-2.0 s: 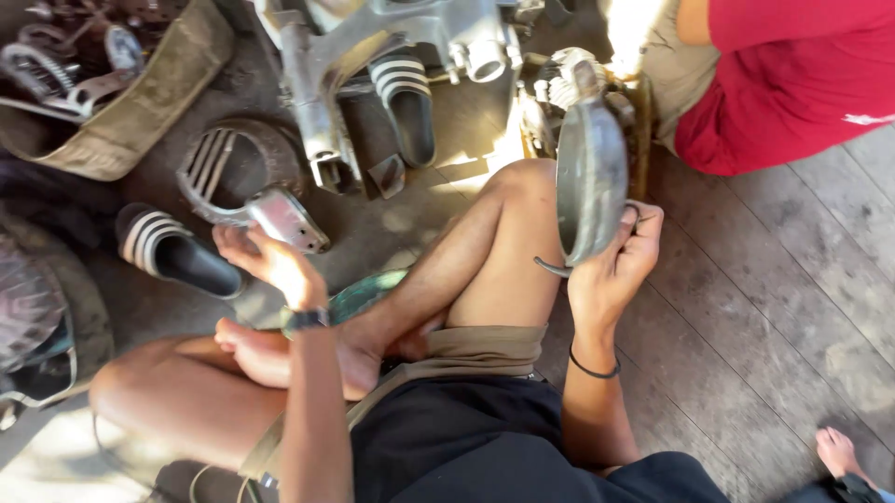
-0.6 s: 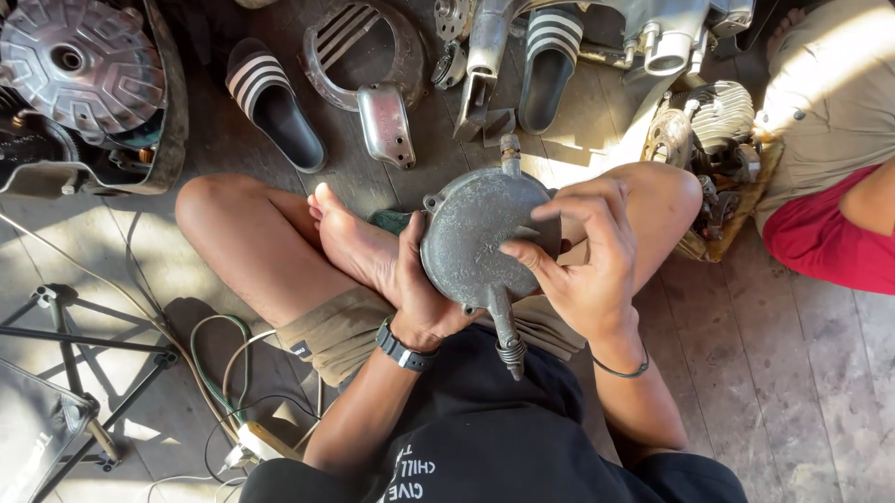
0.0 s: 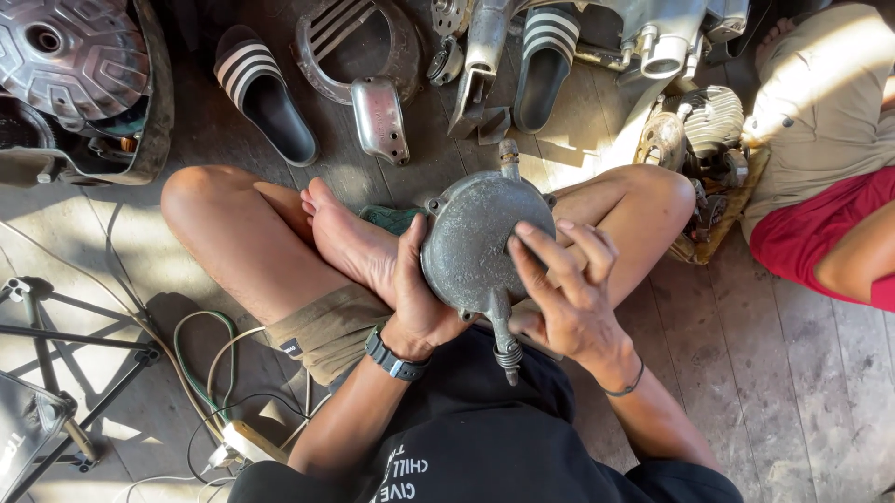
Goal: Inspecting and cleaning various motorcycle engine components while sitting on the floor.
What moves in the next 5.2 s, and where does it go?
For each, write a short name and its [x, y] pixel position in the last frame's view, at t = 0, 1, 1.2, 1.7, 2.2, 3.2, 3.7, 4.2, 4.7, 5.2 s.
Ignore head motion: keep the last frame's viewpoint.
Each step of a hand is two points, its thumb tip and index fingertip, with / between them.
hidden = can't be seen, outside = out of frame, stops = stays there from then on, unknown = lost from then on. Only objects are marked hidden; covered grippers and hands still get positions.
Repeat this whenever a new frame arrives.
round grey metal clutch cover with lever: [487, 240] [489, 255] [491, 255] [490, 259] [488, 261] [485, 258] [484, 257] [482, 264] [466, 255] [460, 253]
left hand: [410, 209]/[476, 223] [418, 226]/[476, 240] [420, 227]/[481, 233] [427, 245]/[481, 251] [423, 247]/[473, 244] [411, 235]/[468, 242] [416, 229]/[475, 240] [405, 228]/[471, 245] [374, 219]/[453, 229] [371, 236]/[436, 235]
right hand: [503, 332]/[503, 238] [503, 362]/[488, 257] [510, 347]/[499, 235] [498, 355]/[486, 255] [485, 369]/[463, 272] [465, 397]/[439, 302] [467, 390]/[435, 303] [479, 387]/[451, 297] [480, 392]/[456, 296] [476, 354]/[473, 250]

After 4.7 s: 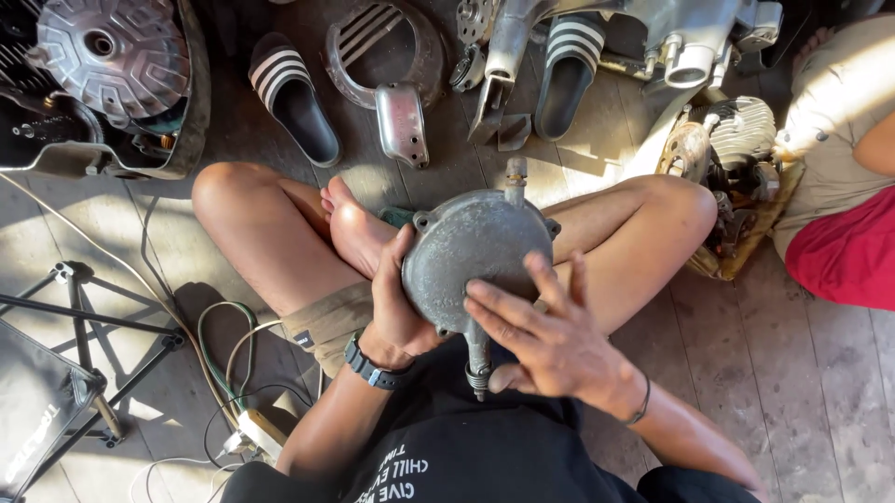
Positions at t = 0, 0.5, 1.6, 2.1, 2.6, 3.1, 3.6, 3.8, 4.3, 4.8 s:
round grey metal clutch cover with lever: [477, 260] [472, 257] [478, 262] [479, 264] [478, 264] [482, 264] [475, 265] [471, 256] [497, 224] [499, 159]
left hand: [390, 219]/[466, 234] [386, 235]/[449, 238] [406, 240]/[465, 260] [404, 239]/[462, 258] [406, 252]/[463, 250] [416, 243]/[468, 245] [401, 232]/[458, 243] [388, 220]/[452, 230] [420, 186]/[476, 198] [428, 126]/[472, 119]
right hand: [484, 395]/[466, 298] [481, 356]/[484, 254] [454, 377]/[454, 268] [457, 383]/[451, 281] [444, 395]/[436, 297] [457, 375]/[447, 279] [498, 369]/[488, 265] [501, 370]/[494, 269] [526, 308]/[531, 213] [545, 246]/[555, 180]

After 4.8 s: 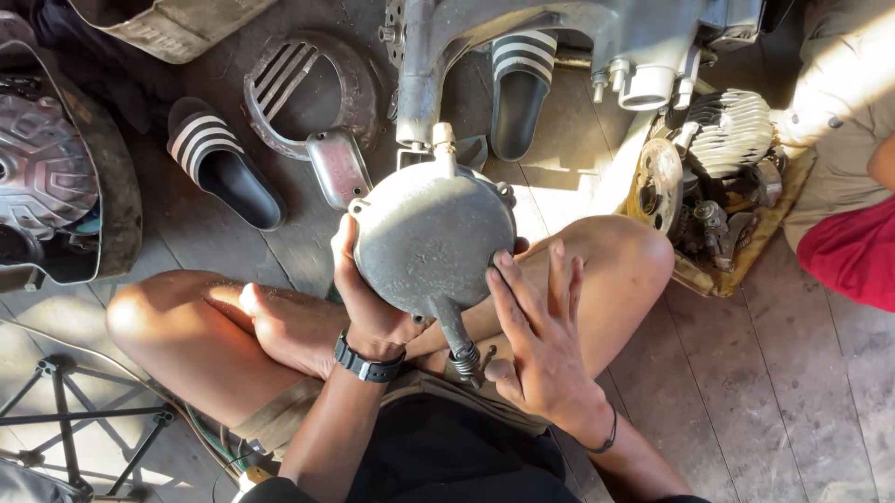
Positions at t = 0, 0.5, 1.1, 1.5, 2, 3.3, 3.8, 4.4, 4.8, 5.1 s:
round grey metal clutch cover with lever: [434, 239] [437, 245] [440, 254] [451, 258] [463, 268] [502, 168] [495, 165] [469, 196] [477, 206] [481, 211]
left hand: [344, 223]/[397, 196] [348, 213]/[406, 206] [350, 235]/[401, 224] [368, 238]/[421, 232] [385, 243]/[440, 239] [520, 273]/[506, 219] [510, 256]/[506, 205] [389, 192]/[429, 177] [386, 187]/[443, 173] [385, 192]/[444, 184]
right hand: [483, 365]/[492, 272] [497, 323]/[501, 208] [495, 346]/[502, 232] [477, 344]/[489, 222] [479, 357]/[492, 242] [570, 200]/[517, 197] [564, 196]/[512, 184] [549, 219]/[494, 207] [551, 237]/[536, 219] [563, 233]/[577, 198]

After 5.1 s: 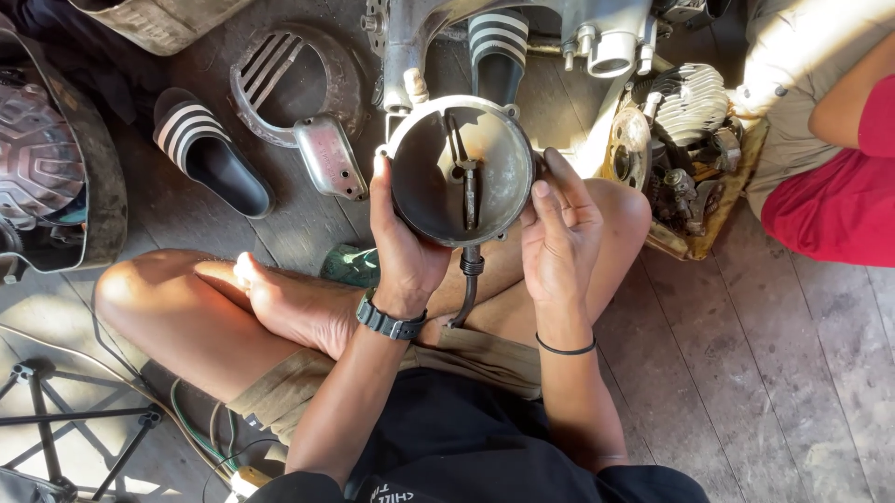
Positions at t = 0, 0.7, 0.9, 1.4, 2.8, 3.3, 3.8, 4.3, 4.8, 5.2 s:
round grey metal clutch cover with lever: [460, 170] [461, 221] [467, 235] [466, 267] [430, 330] [417, 338] [409, 332] [410, 330] [393, 320] [373, 281]
left hand: [369, 152]/[424, 148] [349, 227]/[421, 192] [364, 241]/[435, 202] [369, 263]/[444, 230] [346, 320]/[410, 291] [333, 342]/[398, 287] [311, 318]/[393, 299] [320, 317]/[386, 283] [307, 298]/[355, 257] [275, 302]/[318, 243]
right hand: [538, 187]/[549, 156] [554, 218]/[558, 195] [567, 224]/[581, 205] [503, 260]/[483, 247] [431, 307]/[430, 270] [418, 309]/[420, 279] [423, 282]/[420, 273] [416, 279]/[411, 274] [424, 299]/[384, 258] [411, 279]/[409, 262]

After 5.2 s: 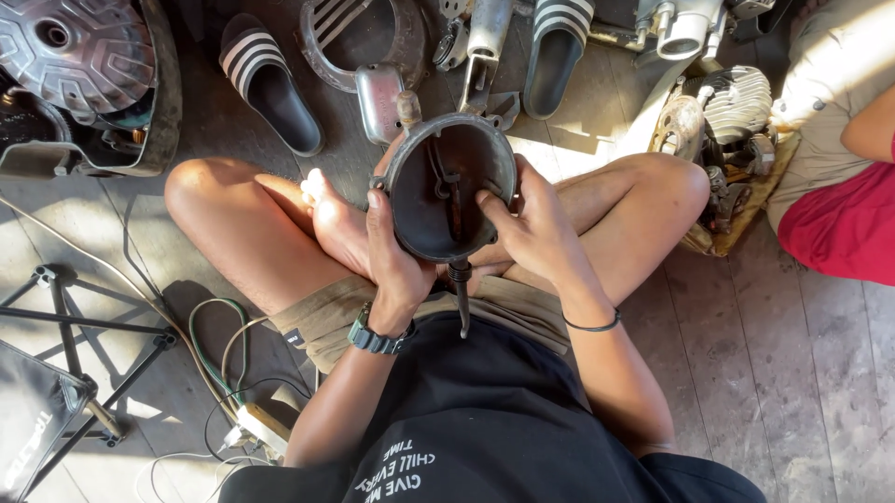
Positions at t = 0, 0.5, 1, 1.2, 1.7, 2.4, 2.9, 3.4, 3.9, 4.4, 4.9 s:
round grey metal clutch cover with lever: [450, 187] [444, 197] [361, 205] [362, 205] [352, 197] [357, 189] [356, 189] [333, 212] [360, 230] [378, 272] [418, 269]
left hand: [363, 184]/[406, 141] [373, 200]/[398, 161] [281, 225]/[322, 184] [282, 223]/[318, 186] [260, 234]/[308, 185] [301, 228]/[367, 177] [289, 231]/[321, 179] [341, 209]/[332, 159] [374, 265]/[375, 243] [416, 307]/[423, 237] [404, 280]/[434, 229]
right hand: [482, 195]/[482, 179] [505, 157]/[510, 160] [519, 52]/[522, 38] [498, 53]/[492, 38] [507, 132]/[506, 129] [458, 245]/[428, 239] [452, 283]/[425, 265] [465, 268]/[450, 238] [483, 263]/[491, 252] [493, 252]/[500, 245] [481, 205]/[492, 253]

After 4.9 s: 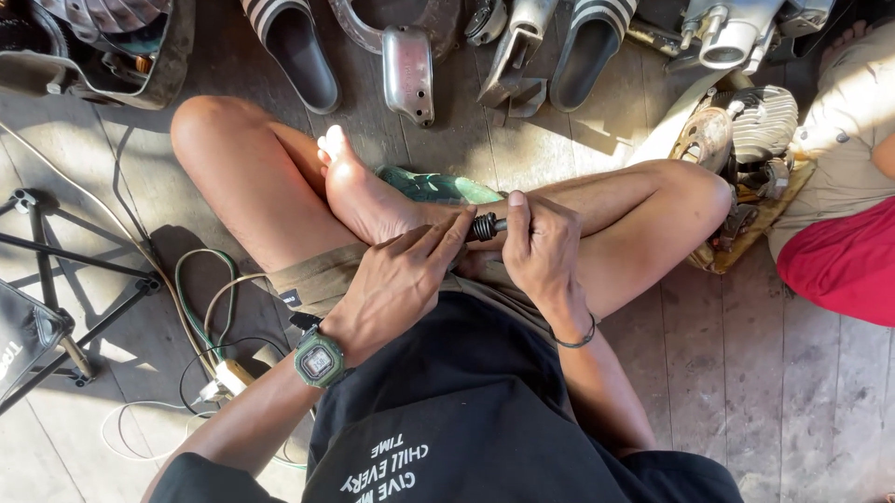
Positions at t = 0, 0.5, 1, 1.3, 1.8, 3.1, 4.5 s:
round grey metal clutch cover with lever: [445, 245] [450, 258] [450, 257] [447, 257] [445, 254] [423, 285] [434, 298]
left hand: [427, 254]/[468, 206] [465, 296]/[473, 221] [481, 271]/[483, 243] [479, 272]/[479, 248] [479, 266]/[476, 237] [489, 244]/[484, 217] [478, 271]/[479, 274]
right hand: [521, 189]/[522, 241] [506, 201]/[513, 249] [507, 220]/[509, 249] [505, 227]/[507, 248] [502, 215]/[511, 247] [506, 174]/[519, 223] [486, 273]/[492, 241]

